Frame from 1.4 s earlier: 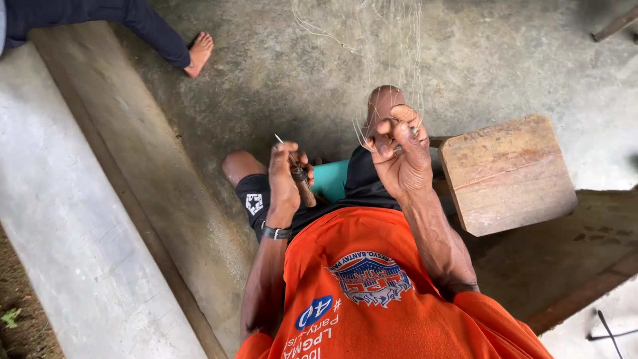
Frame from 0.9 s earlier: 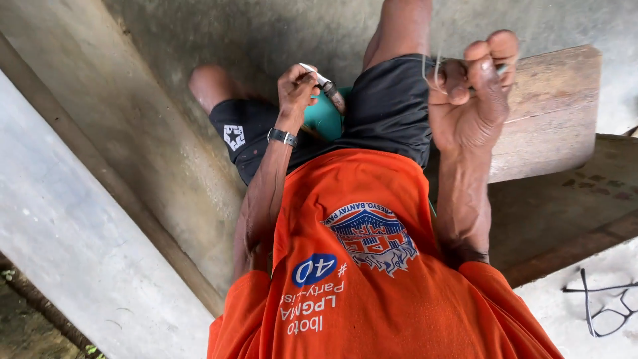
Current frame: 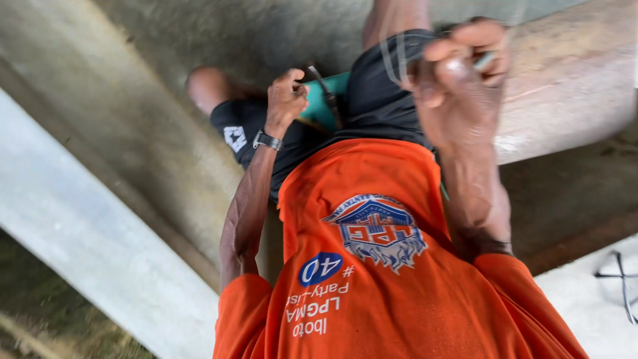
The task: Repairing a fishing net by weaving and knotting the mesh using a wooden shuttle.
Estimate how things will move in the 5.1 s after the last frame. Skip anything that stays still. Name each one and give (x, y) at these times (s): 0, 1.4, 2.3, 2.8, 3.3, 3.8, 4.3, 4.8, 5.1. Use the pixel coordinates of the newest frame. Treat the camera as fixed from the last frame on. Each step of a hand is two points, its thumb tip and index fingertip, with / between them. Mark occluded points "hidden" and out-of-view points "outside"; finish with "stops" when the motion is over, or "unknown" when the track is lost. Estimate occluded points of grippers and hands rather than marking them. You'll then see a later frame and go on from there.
wooden netting shuttle: hidden (336, 107) (212, 74) (315, 119) (310, 129) (334, 78) (280, 107) (283, 118) (273, 121)
fine mesh fishing net: (414, 45) (416, 1) outside outside outside outside outside outside outside
left hand: (300, 90)/(306, 78) (315, 108)/(319, 105) outside/(163, 10) (360, 134)/(343, 107) (347, 123)/(351, 127) (356, 38)/(361, 35) (272, 83)/(282, 75) (258, 81)/(265, 74) (255, 81)/(260, 75)
right hand: (451, 65)/(461, 37) (408, 119)/(399, 80) (451, 76)/(445, 85) (428, 92)/(424, 95) (457, 88)/(436, 86) (501, 63)/(495, 50) (418, 64)/(417, 42) (406, 62)/(367, 9) (347, 105)/(323, 38)

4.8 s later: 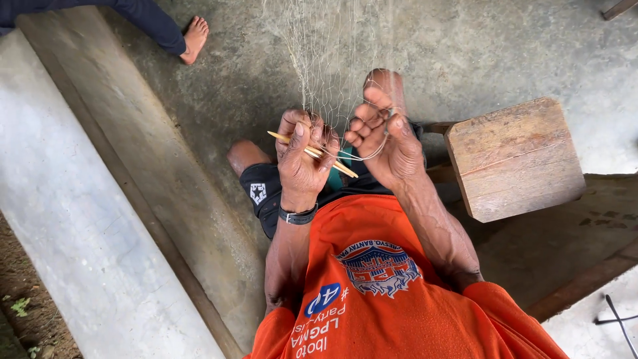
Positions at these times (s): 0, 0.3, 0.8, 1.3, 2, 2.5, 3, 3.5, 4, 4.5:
wooden netting shuttle: (313, 153) (305, 156) (296, 160) (284, 157) (280, 150) (278, 144) (254, 153) (286, 167) (288, 178) (291, 167)
fine mesh fishing net: (341, 75) (335, 72) (319, 72) (320, 72) (315, 76) (314, 87) (336, 76) (351, 82) (346, 74) (334, 56)
left hand: (300, 127)/(304, 124) (297, 128)/(299, 127) (297, 134)/(299, 132) (269, 127)/(274, 128) (258, 120)/(262, 119) (263, 111)/(266, 115) (258, 118)/(263, 123) (327, 154)/(327, 156) (318, 152)/(316, 155) (291, 146)/(297, 149)
right hand: (395, 121)/(368, 94) (356, 147)/(341, 108) (367, 122)/(355, 107) (352, 127)/(354, 119) (353, 134)/(351, 121) (344, 140)/(343, 126) (348, 147)/(343, 124) (344, 155)/(337, 133) (336, 142)/(332, 122) (360, 116)/(330, 111)

